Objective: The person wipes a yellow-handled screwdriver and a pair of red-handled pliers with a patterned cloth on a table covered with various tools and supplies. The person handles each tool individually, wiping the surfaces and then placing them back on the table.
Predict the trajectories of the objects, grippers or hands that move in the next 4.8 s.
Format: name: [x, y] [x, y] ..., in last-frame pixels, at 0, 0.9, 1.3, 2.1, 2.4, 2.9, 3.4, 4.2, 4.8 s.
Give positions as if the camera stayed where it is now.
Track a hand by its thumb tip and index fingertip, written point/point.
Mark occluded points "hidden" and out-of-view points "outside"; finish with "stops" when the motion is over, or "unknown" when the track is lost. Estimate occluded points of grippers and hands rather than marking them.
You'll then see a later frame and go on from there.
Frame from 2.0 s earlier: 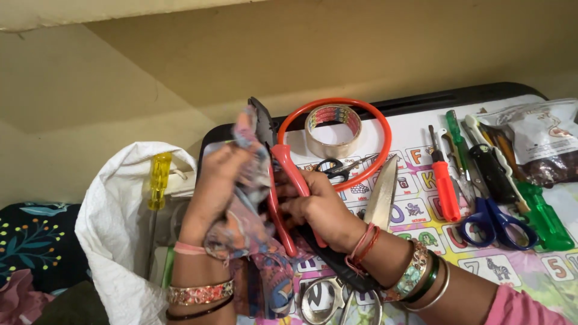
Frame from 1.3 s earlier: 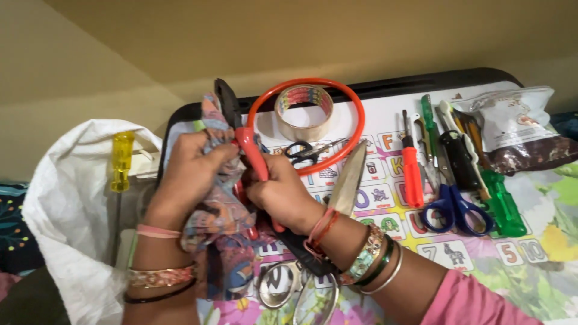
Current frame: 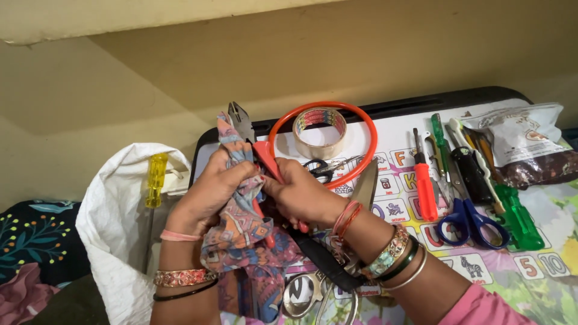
red-handled pliers: [262, 158] [260, 147] [261, 133] [259, 138] [260, 137] [264, 136] [264, 138] [266, 143] [274, 134]
patterned cloth: [242, 226] [242, 228] [249, 212] [264, 219] [254, 214] [251, 210] [255, 215] [251, 215] [254, 208]
left hand: [250, 165]/[252, 150] [246, 155]/[253, 149] [240, 135]/[244, 132] [252, 130]/[252, 134] [242, 137]/[246, 137] [245, 137]/[247, 136] [244, 135]/[247, 138] [245, 137]/[250, 146] [258, 153]/[256, 151]
right hand: [263, 182]/[263, 181] [274, 158]/[276, 173] [277, 149]/[290, 167] [269, 157]/[273, 176] [277, 157]/[277, 168] [280, 154]/[291, 171] [280, 154]/[291, 172] [279, 158]/[294, 174] [286, 148]/[298, 167]

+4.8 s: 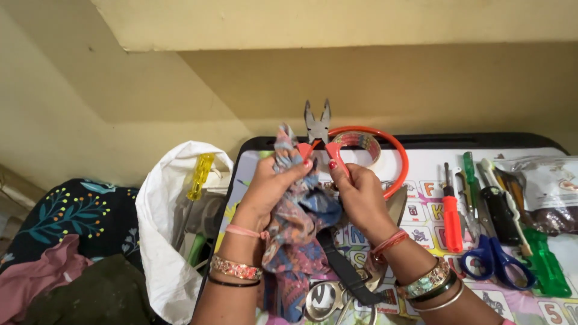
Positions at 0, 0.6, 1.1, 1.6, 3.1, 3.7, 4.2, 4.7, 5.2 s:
red-handled pliers: [323, 150] [336, 145] [330, 143] [333, 150] stops
patterned cloth: [296, 217] [318, 226] [330, 239] [330, 239] [320, 231] [325, 234] [327, 232] [322, 233] [330, 234]
left hand: [307, 166]/[304, 164] [319, 157]/[321, 164] [330, 152]/[334, 160] [331, 157]/[334, 168] stops
right hand: [333, 165]/[339, 184] [349, 152]/[354, 173] [338, 151]/[339, 173] [339, 152]/[340, 172] [346, 160]/[354, 180] stops

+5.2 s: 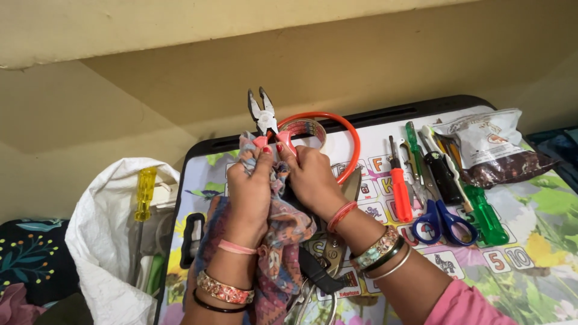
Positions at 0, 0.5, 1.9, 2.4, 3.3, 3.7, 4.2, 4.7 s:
red-handled pliers: [274, 140] [263, 163] [264, 163] [264, 170] [253, 177] [250, 180] [239, 183] [231, 187]
patterned cloth: [280, 226] [226, 208] [216, 207] [241, 205] [228, 217] [225, 216] [214, 216] [219, 208]
left hand: [266, 151]/[269, 156] [161, 140]/[186, 143] [132, 156]/[154, 140] [227, 144]/[223, 127] [240, 158]/[216, 126] [210, 137]/[211, 151] [165, 144]/[188, 155] [195, 147]/[213, 161]
right hand: [282, 146]/[296, 165] [277, 162]/[290, 180] [279, 159]/[294, 179] [269, 176]/[288, 194] [261, 182]/[278, 193] [256, 185]/[275, 198] [251, 190]/[273, 201] [258, 176]/[276, 204]

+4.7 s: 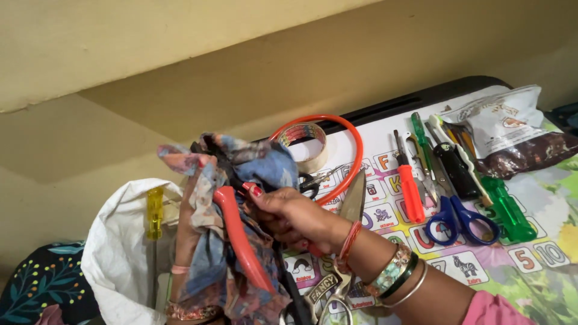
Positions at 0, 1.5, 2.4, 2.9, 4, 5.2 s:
red-handled pliers: [230, 203] [254, 207] [249, 199] [242, 187] [252, 185] [265, 166]
patterned cloth: [221, 226] [244, 253] [241, 249] [236, 241] [221, 225] [256, 237]
left hand: [190, 166]/[211, 178] [238, 173]/[234, 166] [232, 178]/[230, 159] [212, 164]/[209, 156] [127, 182]/[143, 167] [251, 163]/[247, 160]
right hand: [256, 190]/[277, 217] [262, 193]/[275, 224] [265, 190]/[279, 216] [256, 196]/[246, 215] [272, 179]/[286, 203] [283, 167]/[290, 184]

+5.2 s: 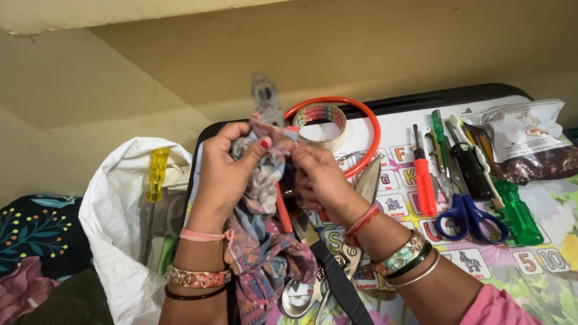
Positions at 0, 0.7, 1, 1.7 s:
red-handled pliers: [280, 144] [273, 135] [276, 146] [273, 155]
left hand: [268, 139]/[263, 136] [270, 139]/[266, 139] [247, 122]/[258, 128] [241, 117]/[261, 127]
right hand: [297, 148]/[302, 166] [295, 151]/[299, 169] [292, 153]/[296, 177] [276, 163]/[277, 184]

